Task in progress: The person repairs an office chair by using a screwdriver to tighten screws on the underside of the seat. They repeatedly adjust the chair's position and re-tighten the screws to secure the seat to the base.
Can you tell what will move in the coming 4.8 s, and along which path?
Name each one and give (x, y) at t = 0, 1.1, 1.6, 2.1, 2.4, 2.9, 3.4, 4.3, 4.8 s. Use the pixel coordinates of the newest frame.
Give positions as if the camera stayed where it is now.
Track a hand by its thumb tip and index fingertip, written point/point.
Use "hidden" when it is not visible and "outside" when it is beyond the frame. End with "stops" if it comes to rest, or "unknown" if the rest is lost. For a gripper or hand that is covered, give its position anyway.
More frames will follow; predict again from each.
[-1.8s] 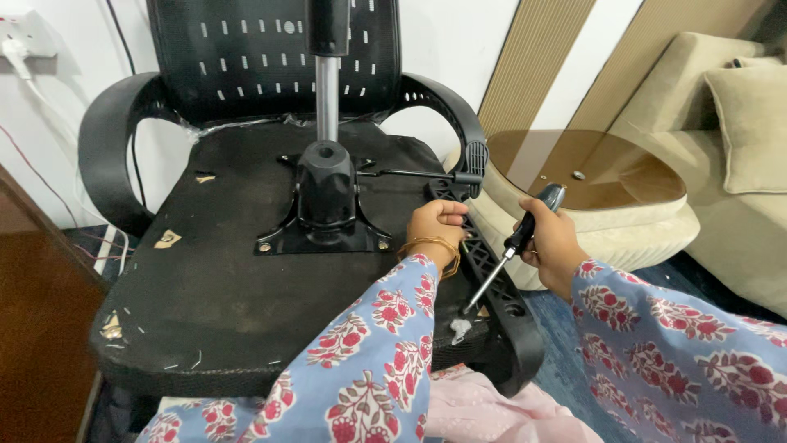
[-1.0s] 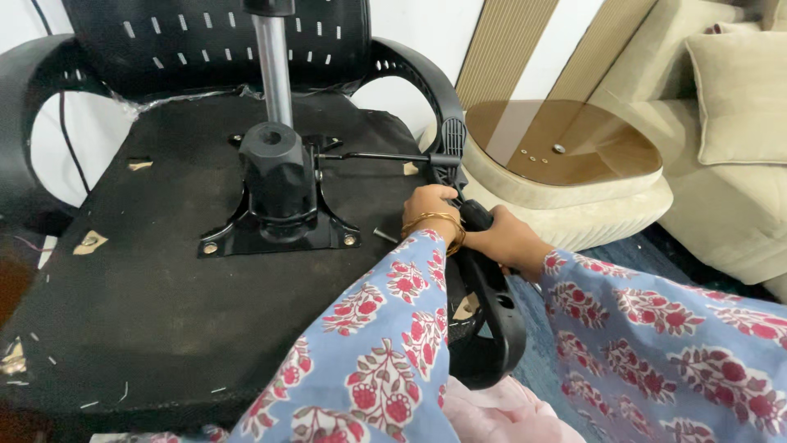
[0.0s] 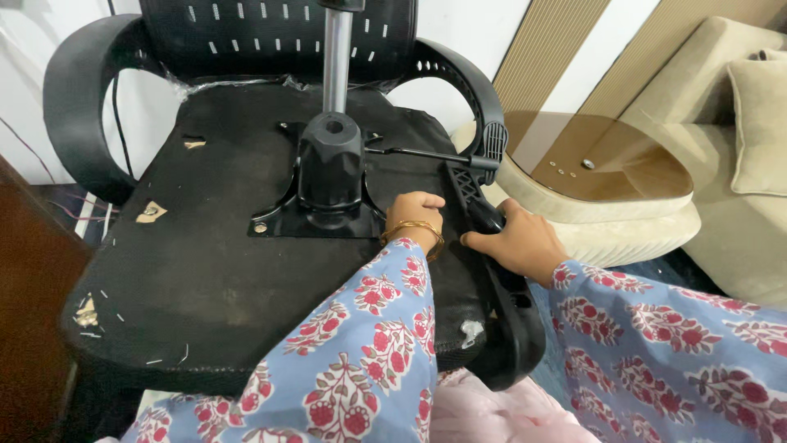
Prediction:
black-handled screwdriver: (487, 219) (526, 276) (527, 231) (486, 231) (490, 242) (486, 230) (525, 275) (539, 250) (524, 258)
black plastic armrest with lattice bracket: (489, 246) (487, 254) (512, 262) (490, 261) (489, 259) (486, 262) (490, 249) (492, 264) (496, 266)
left hand: (431, 211)/(441, 200) (465, 210)/(462, 187) (450, 209)/(447, 191) (457, 209)/(454, 193) (457, 210)/(456, 196) (446, 218)/(448, 204) (446, 218)/(446, 204) (484, 205)/(490, 200) (487, 200)/(493, 198)
right hand: (466, 241)/(504, 221) (478, 250)/(503, 244) (499, 251)/(530, 227) (469, 255)/(507, 224) (474, 265)/(509, 232) (469, 250)/(504, 224) (466, 236)/(499, 232) (519, 191)/(520, 197) (504, 195)/(499, 204)

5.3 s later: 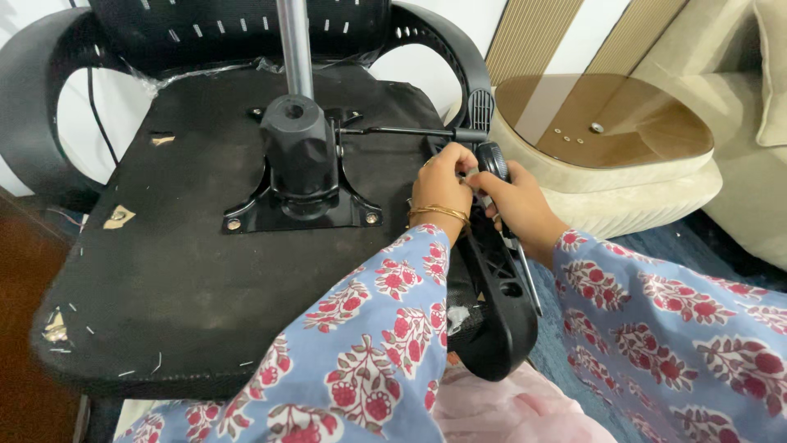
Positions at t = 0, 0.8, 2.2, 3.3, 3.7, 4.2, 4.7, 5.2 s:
black-handled screwdriver: (509, 234) (470, 181) (557, 220) (533, 224) (484, 185) (471, 194) (511, 232) (518, 240)
black plastic armrest with lattice bracket: (486, 240) (480, 226) (478, 234) (496, 229) (490, 238) (481, 245) (483, 237) (473, 218)
silver screw: hidden (429, 222) (477, 209) (450, 184) (446, 178) (447, 191) (481, 201) (503, 256)
left hand: (468, 181)/(468, 166) (414, 207)/(413, 192) (470, 207)/(473, 223) (496, 217)/(450, 197) (481, 226)/(440, 192) (485, 253)/(436, 199) (482, 208)/(479, 213) (508, 261)/(510, 247)
right hand: (471, 178)/(479, 176) (453, 204)/(476, 178) (524, 152)/(538, 160) (478, 197)/(494, 214) (464, 204)/(497, 199) (457, 217)/(481, 206) (479, 209)/(492, 197) (460, 210)/(484, 207)

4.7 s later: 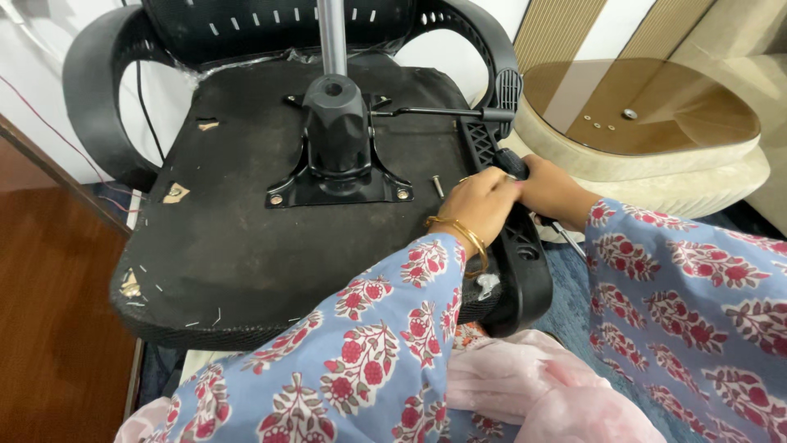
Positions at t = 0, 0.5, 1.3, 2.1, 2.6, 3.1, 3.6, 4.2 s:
black-handled screwdriver: (539, 212) (546, 217) (548, 220) (546, 222) (550, 224) stops
black plastic armrest with lattice bracket: (510, 215) (501, 196) (503, 199) (502, 196) (501, 196) (500, 195) (499, 199) (506, 205)
silver screw: (509, 177) (531, 229) (530, 251) (527, 251) hidden hidden hidden (532, 254)
left hand: (511, 183)/(507, 190) (537, 234)/(539, 221) (537, 243)/(545, 239) (527, 245)/(534, 229) (544, 257)/(539, 246) (538, 258)/(541, 245) (537, 258)/(528, 246) (528, 249)/(535, 245)
right hand: (506, 189)/(518, 178) (488, 187)/(511, 186) (488, 190)/(517, 184) (490, 186)/(516, 182) (489, 188)/(518, 181) (487, 186)/(516, 181) (486, 192)/(519, 184) (496, 192)/(503, 192)

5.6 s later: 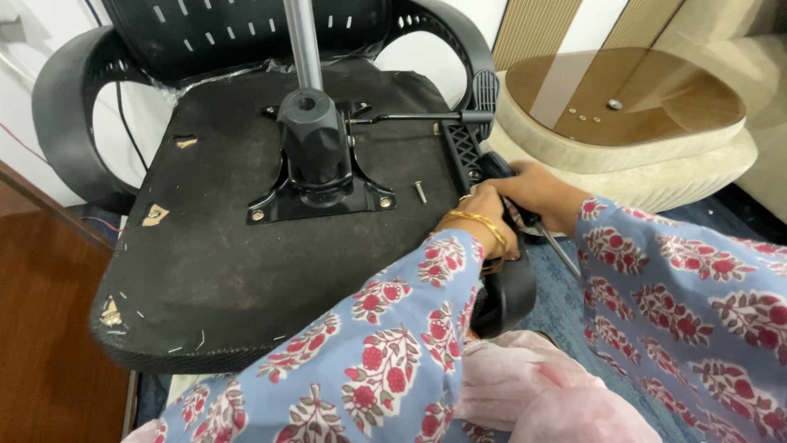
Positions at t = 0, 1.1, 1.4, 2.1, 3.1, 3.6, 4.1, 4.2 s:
black-handled screwdriver: (531, 220) (551, 233) (557, 232) (534, 221) (486, 155) (492, 160) (430, 191) (427, 199)
black plastic armrest with lattice bracket: (482, 197) (488, 194) (487, 193) (470, 182) (493, 187) (498, 190) (490, 206) (490, 206)
left hand: (518, 260)/(491, 221) (515, 256)/(487, 251) (514, 257)/(486, 249) (517, 261)/(491, 249) (534, 265)/(509, 246) (399, 172)/(377, 175) (247, 154)/(238, 158) (245, 160)/(235, 161)
right hand: (480, 185)/(491, 185) (500, 219)/(500, 199) (514, 240)/(499, 195) (495, 233)/(485, 190) (471, 181)/(506, 166) (471, 174)/(509, 170) (408, 152)/(428, 168) (400, 164)/(434, 180)

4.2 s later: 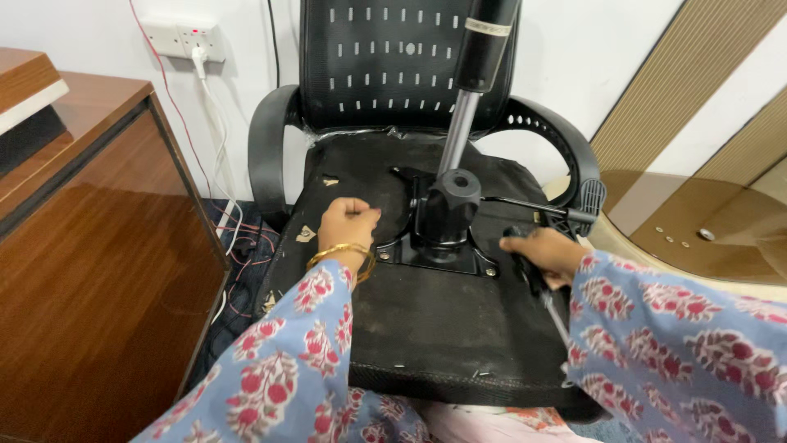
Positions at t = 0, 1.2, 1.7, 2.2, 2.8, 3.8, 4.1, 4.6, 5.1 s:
black-handled screwdriver: (539, 285) (533, 301) stops
black office chair seat with gas lift: (430, 271) (430, 271) (430, 271) (430, 271) (430, 271) (431, 270) (428, 273) (430, 288) (429, 286)
black plastic armrest with lattice bracket: (578, 301) (578, 301) (578, 301) (578, 301) (578, 301) (592, 302) (589, 298) (591, 295) (597, 294)
left hand: (376, 211)/(365, 210) (249, 194)/(211, 198) (267, 208)/(230, 209) (271, 211)/(254, 209) (274, 202)/(257, 210) (291, 257)/(251, 279) (293, 270)/(252, 296) (281, 316)/(226, 343) (300, 231)/(271, 227)
right hand: (500, 242)/(527, 264) (564, 200)/(572, 207) (563, 196)/(574, 207) (570, 187)/(573, 200) (591, 188)/(585, 209) (571, 259)/(558, 294) (568, 256)/(560, 298) (569, 257)/(563, 295) (571, 239)/(587, 262)

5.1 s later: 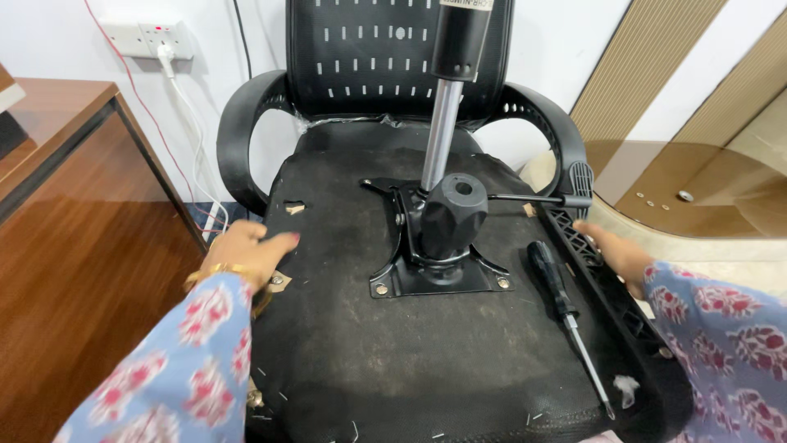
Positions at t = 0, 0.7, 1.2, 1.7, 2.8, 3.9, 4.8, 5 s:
black office chair seat with gas lift: (437, 292) (430, 291) (430, 291) (430, 291) (430, 291) (416, 315) (420, 306) (420, 307)
black plastic armrest with lattice bracket: (617, 289) (595, 269) stops
left hand: (291, 242)/(259, 239) (256, 184)/(204, 183) (246, 156)/(226, 182) (260, 170)/(225, 186) (237, 147)/(226, 166) (296, 190)/(274, 187) (373, 213)/(355, 209) (372, 212)/(355, 209)
right hand: (578, 225)/(593, 247) (581, 160)/(581, 180) (567, 163)/(565, 182) (593, 140)/(575, 177) (564, 161)/(575, 193) (579, 164)/(592, 193) (586, 160)/(581, 188) (584, 158)/(560, 185)

